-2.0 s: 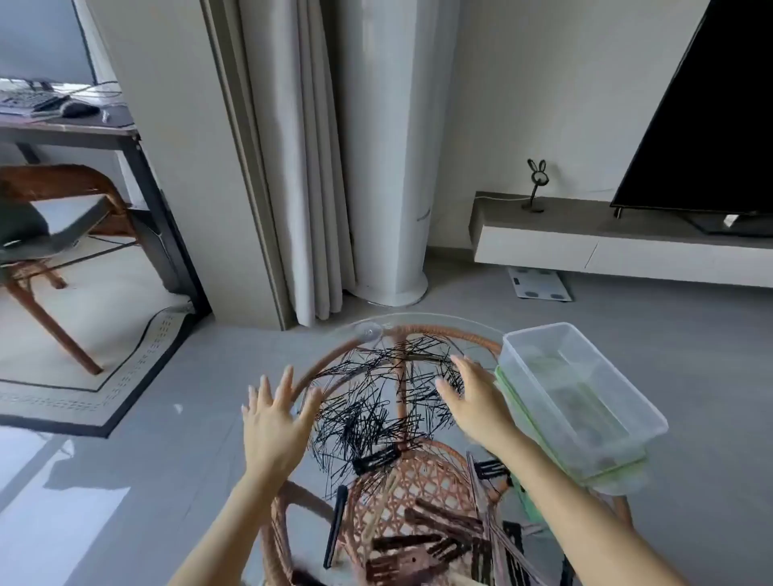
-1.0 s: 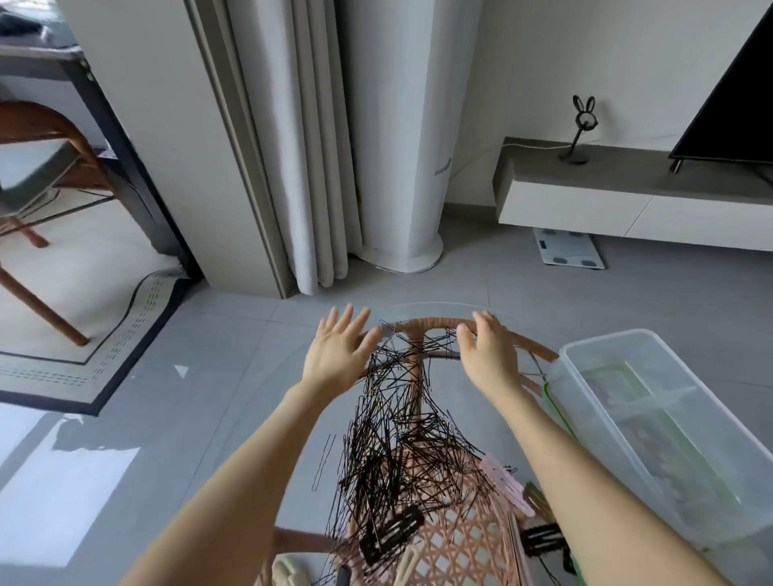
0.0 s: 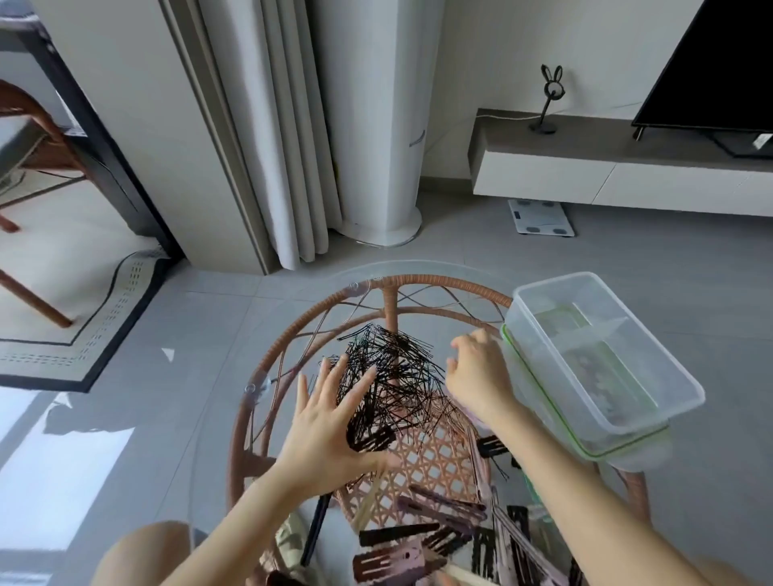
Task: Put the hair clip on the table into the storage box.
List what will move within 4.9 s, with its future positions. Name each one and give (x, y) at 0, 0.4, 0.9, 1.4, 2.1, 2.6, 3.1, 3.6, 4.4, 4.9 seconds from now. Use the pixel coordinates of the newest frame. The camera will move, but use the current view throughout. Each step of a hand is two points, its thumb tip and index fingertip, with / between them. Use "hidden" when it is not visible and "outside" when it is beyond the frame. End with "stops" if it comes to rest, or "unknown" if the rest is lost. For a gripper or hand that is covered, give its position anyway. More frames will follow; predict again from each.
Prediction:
pile of assorted hair clips: (447, 538) (447, 538) (447, 538) (441, 522) (426, 512) (449, 543) (451, 544) (432, 489) (446, 512) (444, 498)
clear plastic storage box: (598, 360) (598, 360) (598, 360) (598, 360) (598, 360) (598, 360) (598, 363) (594, 375) (594, 385) (594, 385)
left hand: (401, 458)/(375, 358) (418, 398)/(399, 335) outside/(385, 487) (429, 498)/(414, 461) (479, 565)/(468, 493) (493, 418)/(481, 383) (540, 500)/(513, 418) (522, 570)/(548, 487) (431, 585)/(437, 500) outside/(403, 583)
right hand: (454, 357)/(455, 345) (415, 366)/(407, 337) outside/(583, 506) (459, 552)/(465, 487) (477, 461)/(472, 438) (553, 444)/(544, 411) (594, 421)/(611, 447) (584, 446)/(597, 460) (478, 533)/(466, 477) (546, 496)/(539, 464)

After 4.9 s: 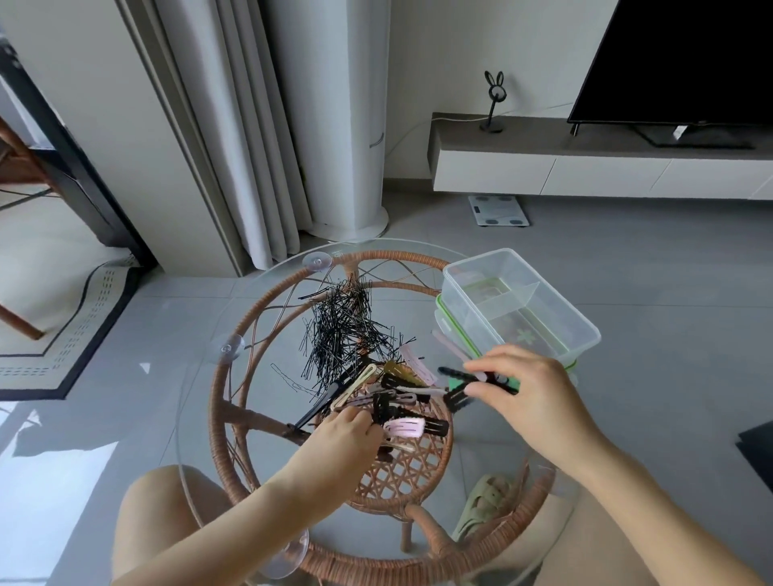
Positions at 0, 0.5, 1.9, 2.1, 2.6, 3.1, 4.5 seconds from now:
pile of assorted hair clips: (393, 405) (404, 408) (435, 400) (435, 400) (380, 405) (383, 392) (409, 387)
left hand: (346, 504)/(364, 480) (387, 415)/(377, 408) (521, 311)/(504, 299) (431, 337)/(425, 327) (358, 485)/(359, 444) (310, 481)/(333, 461) (412, 303)/(417, 301)
right hand: (467, 387)/(461, 364) (522, 337)/(517, 329) (563, 332)/(558, 335) (445, 426)/(449, 384) (424, 419)/(403, 385) (539, 345)/(523, 319) (479, 374)/(476, 347)

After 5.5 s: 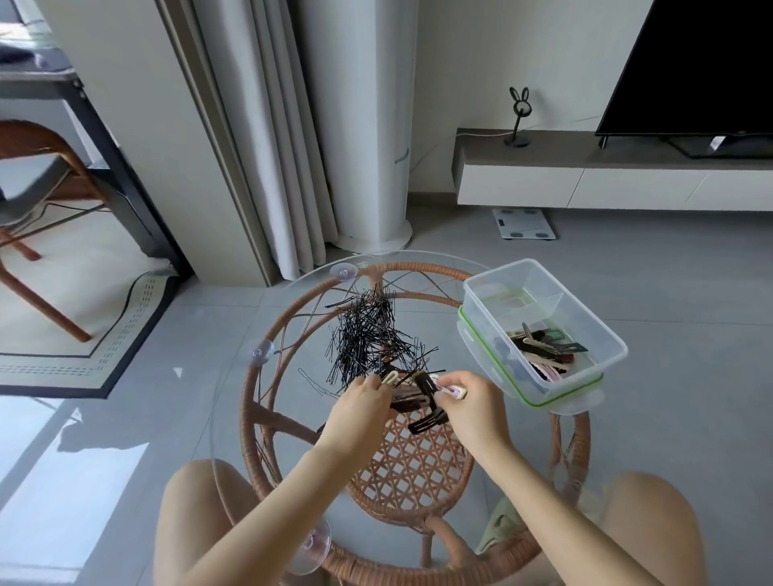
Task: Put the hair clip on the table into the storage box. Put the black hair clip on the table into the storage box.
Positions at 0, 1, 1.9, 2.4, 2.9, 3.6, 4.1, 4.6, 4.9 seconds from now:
pile of assorted hair clips: (413, 399) (549, 352) (550, 346) stops
left hand: (392, 396)/(391, 386) (552, 309)/(535, 322) (348, 409)/(342, 406) (339, 431)/(334, 422) (368, 369)/(376, 370) (388, 396)/(371, 389) (427, 383)/(430, 389) (365, 389)/(355, 367) (367, 403)/(360, 386)
right hand: (438, 390)/(434, 382) (595, 334)/(570, 338) (386, 395)/(408, 383) (425, 372)/(427, 386) (514, 358)/(503, 352) (470, 372)/(462, 374) (425, 368)/(421, 384) (516, 331)/(518, 331) (405, 360)/(413, 384)

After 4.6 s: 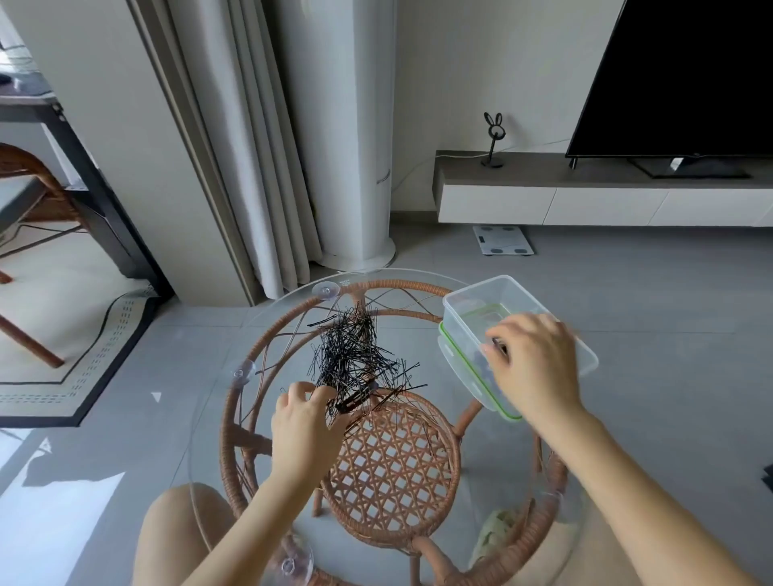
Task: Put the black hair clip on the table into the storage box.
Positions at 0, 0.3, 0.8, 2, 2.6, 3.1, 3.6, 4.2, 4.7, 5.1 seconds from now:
pile of black bobby pins: (353, 356) (353, 356) (353, 356) (353, 356) (353, 356) (339, 359) (347, 407) (362, 453) (361, 454) (374, 454)
black snap hair clip: (354, 399) (358, 399) (371, 388) (435, 384) hidden hidden hidden hidden hidden hidden
left hand: (346, 406)/(336, 384) (348, 420)/(341, 404) (341, 417)/(338, 407) (367, 346)/(376, 362) (312, 331)/(314, 333) (349, 299)/(352, 291) (345, 362)/(361, 360) (332, 386)/(342, 383) (346, 432)/(339, 406) (328, 394)/(329, 395)
right hand: (490, 344)/(492, 343) (385, 376)/(394, 399) (391, 359)/(394, 383) (453, 358)/(451, 365) (426, 341)/(423, 329) (356, 306)/(369, 290) (366, 356)/(355, 351) (396, 391)/(401, 374) (368, 425)/(379, 392) (386, 394)/(390, 388)

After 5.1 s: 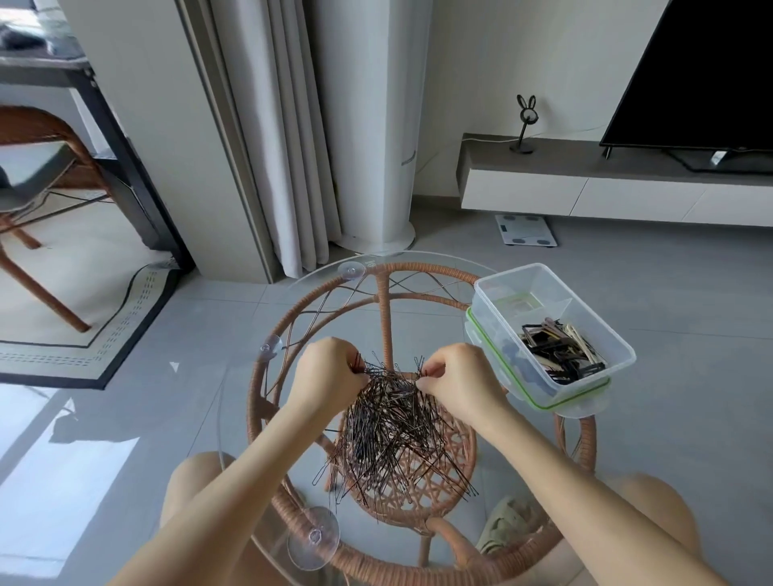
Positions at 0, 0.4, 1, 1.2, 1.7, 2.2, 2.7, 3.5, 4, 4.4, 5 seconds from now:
pile of black bobby pins: (389, 433) (389, 433) (389, 433) (389, 433) (389, 433) (401, 427) (398, 409) (390, 404) stops
bunch of black bobby pins: (418, 375) (437, 349) (513, 289) (503, 299) (514, 303) (514, 303) (514, 303) hidden hidden hidden hidden
bunch of black bobby pins: (366, 369) (367, 337) (445, 250) (509, 259) (512, 280) (515, 302) (515, 302) hidden hidden hidden hidden
bunch of black bobby pins: hidden hidden hidden hidden hidden hidden hidden (464, 335) (511, 303) (508, 304) hidden
bunch of black bobby pins: hidden hidden hidden hidden hidden hidden hidden (372, 350) (382, 343) (421, 307) (548, 285)
left hand: (358, 371)/(359, 372) (357, 332)/(361, 336) (430, 250)/(436, 257) (480, 252)/(486, 259) (524, 301)/(539, 280) (384, 465)/(400, 359) (387, 425)/(393, 386) (370, 345)/(367, 340) (376, 337)/(376, 333) (418, 300)/(416, 299) (520, 271)/(525, 272)
right hand: (417, 375)/(420, 369) (435, 338)/(437, 333) (511, 291)/(526, 284) (516, 285)/(520, 286) (559, 291)/(542, 293) (444, 469)/(440, 363) (421, 414)/(408, 383) (464, 326)/(460, 317) (512, 292)/(522, 288) (515, 272)/(524, 282) (570, 280)/(563, 282)

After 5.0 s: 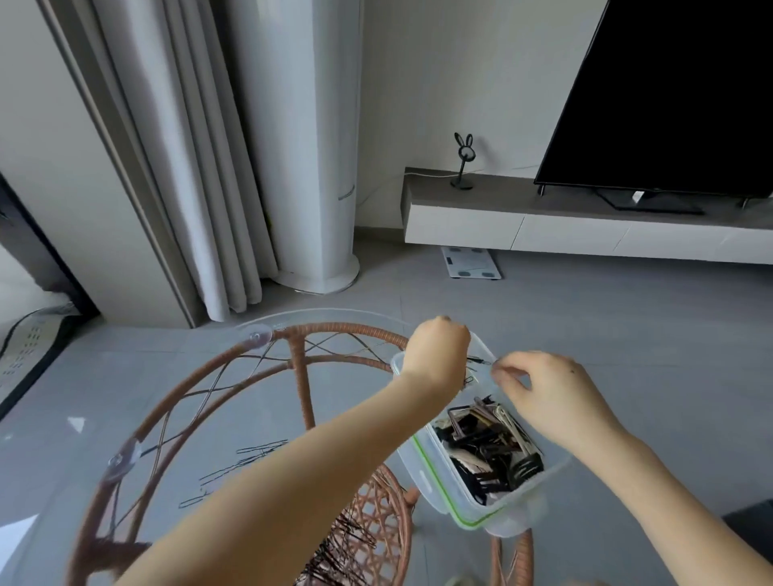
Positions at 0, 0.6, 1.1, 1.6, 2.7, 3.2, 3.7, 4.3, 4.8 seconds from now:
pile of black bobby pins: (336, 550) (336, 550) (279, 550) (289, 544) (288, 543) (293, 540) stops
bunch of black bobby pins: (473, 365) (440, 380) (440, 380) (440, 380) hidden hidden hidden hidden hidden
bunch of black bobby pins: hidden hidden hidden hidden hidden (331, 515) (448, 361) (436, 385) (436, 385)
bunch of black bobby pins: hidden hidden hidden hidden hidden (252, 537) (236, 523) (238, 485) (322, 357)
left hand: (442, 349)/(448, 348) (400, 334)/(404, 341) (251, 547)/(242, 474) (251, 429)/(256, 405) (267, 577)/(285, 496) (251, 540)/(257, 512) (233, 526)/(213, 532) (234, 490)/(224, 490) (318, 359)/(312, 354)
right hand: (494, 366)/(488, 365) (462, 408)/(453, 407) (330, 516)/(365, 483) (325, 447)/(340, 412) (311, 546)/(301, 508) (339, 514)/(345, 518) (459, 365)/(461, 352) (457, 355)/(436, 351) (502, 396)/(490, 390)

